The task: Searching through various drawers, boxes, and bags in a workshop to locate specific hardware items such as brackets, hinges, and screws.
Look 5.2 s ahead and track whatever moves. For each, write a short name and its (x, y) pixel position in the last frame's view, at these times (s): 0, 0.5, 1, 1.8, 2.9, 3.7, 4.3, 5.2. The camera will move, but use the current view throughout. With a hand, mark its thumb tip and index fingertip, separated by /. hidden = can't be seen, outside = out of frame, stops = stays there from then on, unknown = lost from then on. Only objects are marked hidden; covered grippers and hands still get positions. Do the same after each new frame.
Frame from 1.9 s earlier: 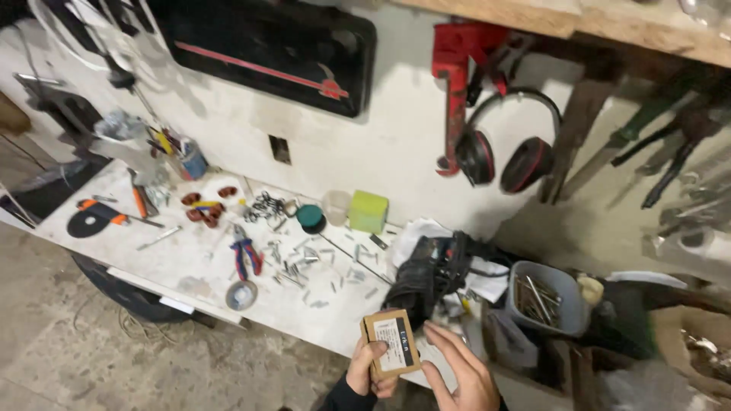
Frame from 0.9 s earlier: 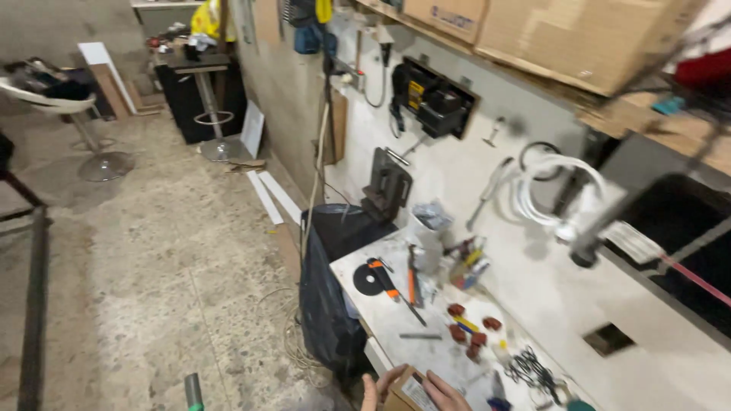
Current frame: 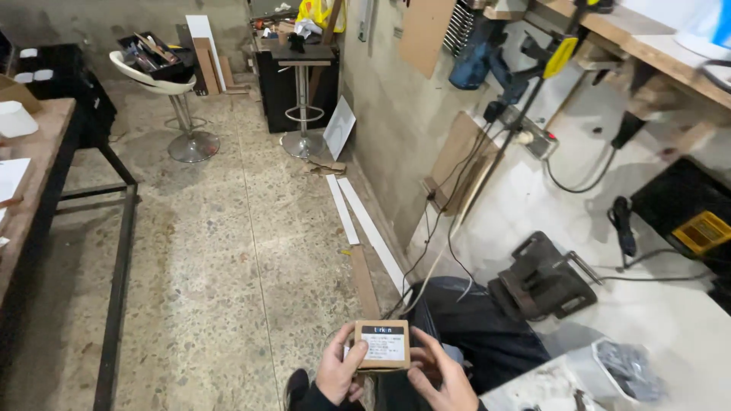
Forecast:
small cardboard box with label: (382, 345) (255, 198) (143, 131) (50, 104) hidden hidden hidden hidden
white bracket with holes: hidden (210, 231) (127, 173) (68, 129) (267, 294) outside outside outside
left hand: (362, 343)/(362, 324) (200, 215)/(209, 209) (128, 169)/(124, 165) (60, 126)/(52, 126) (269, 298)/(259, 319) outside outside outside
right hand: (411, 368)/(416, 330) (276, 199)/(274, 196) (158, 125)/(160, 130) (74, 115)/(83, 120) (256, 390)/(263, 400) outside outside outside

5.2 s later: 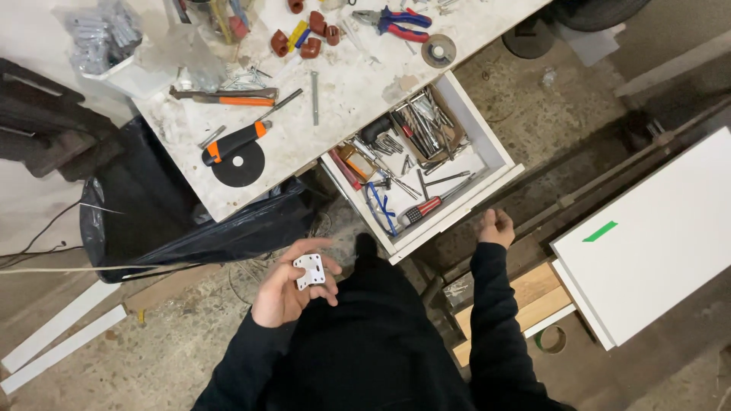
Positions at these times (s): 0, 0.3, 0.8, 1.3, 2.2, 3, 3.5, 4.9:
white bracket with holes: (310, 271) (315, 266) (317, 266) (301, 280) (301, 271) (292, 278) (312, 261) (266, 288)
white drawer: (420, 171) (420, 171) (420, 171) (420, 171) (420, 171) (420, 171) (420, 171) (394, 152)
small amber plastic case: (358, 162) (358, 162) (358, 162) (357, 167) (433, 159) (348, 159) (348, 159) hidden
left hand: (299, 267)/(329, 241) (305, 266)/(333, 238) (309, 266)/(335, 236) (293, 283)/(315, 248) (293, 273)/(316, 239) (284, 283)/(307, 246) (304, 265)/(325, 232) (258, 294)/(274, 255)
right hand: (490, 210)/(494, 209) (499, 203)/(506, 199) (478, 197)/(489, 190) (367, 185)/(368, 161) (444, 179)/(453, 160) (379, 183)/(381, 166) (506, 201)/(507, 198) (460, 132)/(447, 135)

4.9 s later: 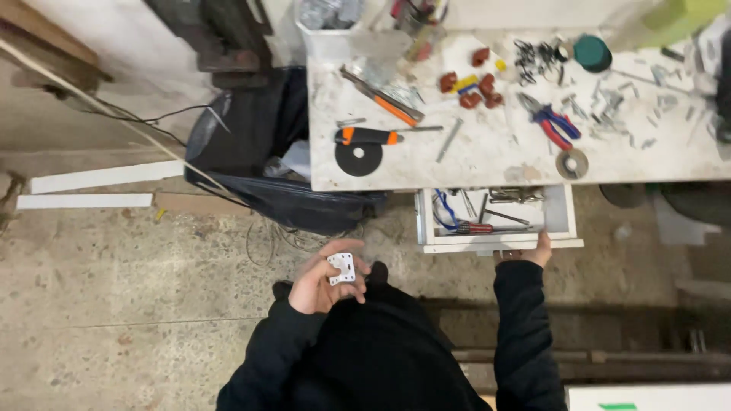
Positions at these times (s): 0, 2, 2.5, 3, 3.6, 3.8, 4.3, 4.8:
white bracket with holes: (342, 268) hidden hidden outside outside outside outside hidden

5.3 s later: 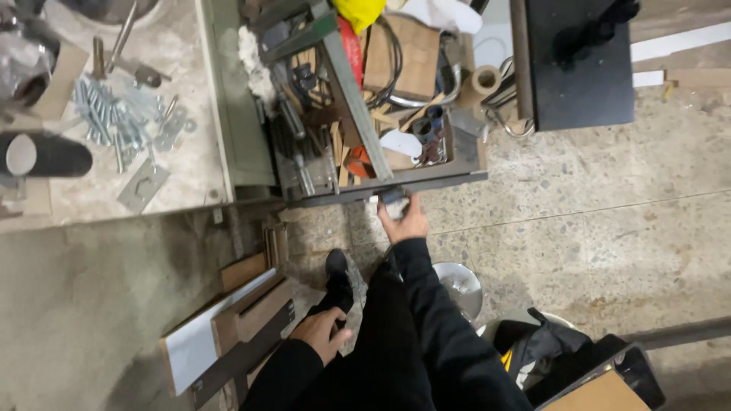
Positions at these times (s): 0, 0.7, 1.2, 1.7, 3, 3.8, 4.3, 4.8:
small dark cylindrical piece: (392, 196) (375, 156) stops
dark blue hole saw: (424, 128) (404, 139) (442, 140) (490, 146) (376, 152) stops
dark grey drawer: (386, 194) (386, 194) (386, 194) (386, 194) (386, 194) (396, 184) (378, 178) (382, 178)
left hand: (343, 328)/(344, 322) (354, 318)/(352, 310) (355, 315)/(352, 306) (370, 307)/(366, 301) (370, 309)/(364, 304) (319, 381)/(315, 367) (330, 373)/(327, 359) (331, 377)/(321, 360)
right hand: (380, 204)/(406, 195) (393, 149)/(417, 131) (431, 147)/(454, 134) (486, 153)/(497, 151) (412, 186)/(415, 194) (411, 210)/(406, 212) (399, 238)/(392, 240) (402, 243)/(397, 243)

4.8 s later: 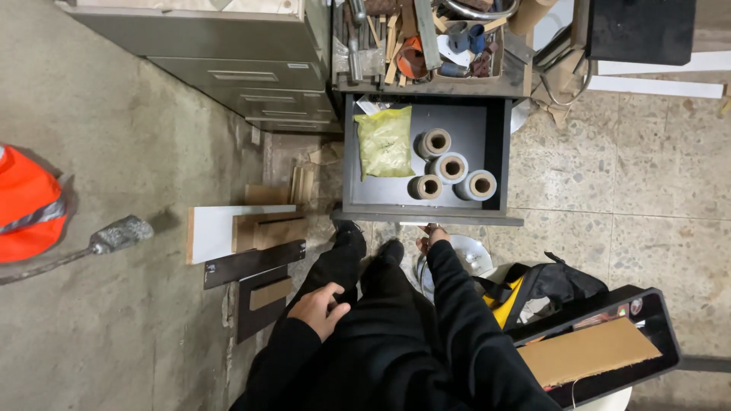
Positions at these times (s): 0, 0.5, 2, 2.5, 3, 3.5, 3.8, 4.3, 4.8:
dark grey drawer: (426, 162) (428, 162) (430, 164) (429, 158) (422, 157) (426, 161) (429, 165) (451, 167) (431, 126)
left hand: (347, 305)/(339, 291) (344, 303)/(336, 286) (353, 280)/(346, 261) (352, 283)/(345, 267) (352, 274)/(345, 256) (354, 269)/(347, 252) (340, 225)/(335, 209) (337, 69)/(330, 61) (304, 103)/(303, 96)
right hand: (433, 223)/(427, 223) (433, 222)/(426, 223) (433, 228)/(427, 229) (433, 226)/(428, 226) (423, 225)/(423, 228) (427, 227)/(423, 226) (430, 232)/(425, 230) (452, 208)/(459, 198) (452, 133)/(464, 118)

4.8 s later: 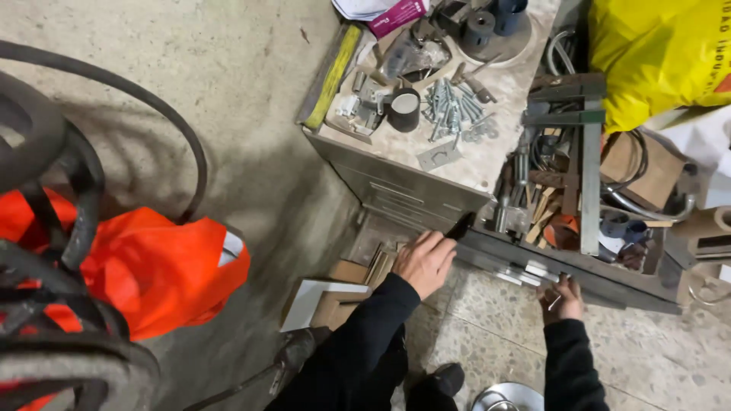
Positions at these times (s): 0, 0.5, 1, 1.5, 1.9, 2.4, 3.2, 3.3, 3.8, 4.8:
dark grey drawer: (537, 274) (502, 215) (502, 215) hidden hidden hidden hidden hidden hidden hidden
black cylinder with white end: (403, 110) (403, 110) (403, 110) outside (404, 0) (440, 9) (466, 14) (460, 15) (430, 22) (435, 27)
clear plastic bag with copper staples: (411, 57) (411, 57) (411, 57) (411, 57) outside outside outside (380, 10) outside outside
left hand: (452, 250)/(451, 242) (372, 145)/(369, 133) (358, 70)/(355, 65) (347, 60)/(336, 57) (377, 2)/outside outside outside outside outside outside
right hand: (553, 284)/(565, 269) (476, 289)/(473, 287) (474, 235)/(479, 234) (364, 39)/(387, 8) (400, 28)/(427, 4) (431, 28)/(461, 5) (448, 23)/(483, 2) (443, 24)/(477, 1) (412, 27)/(445, 5) outside

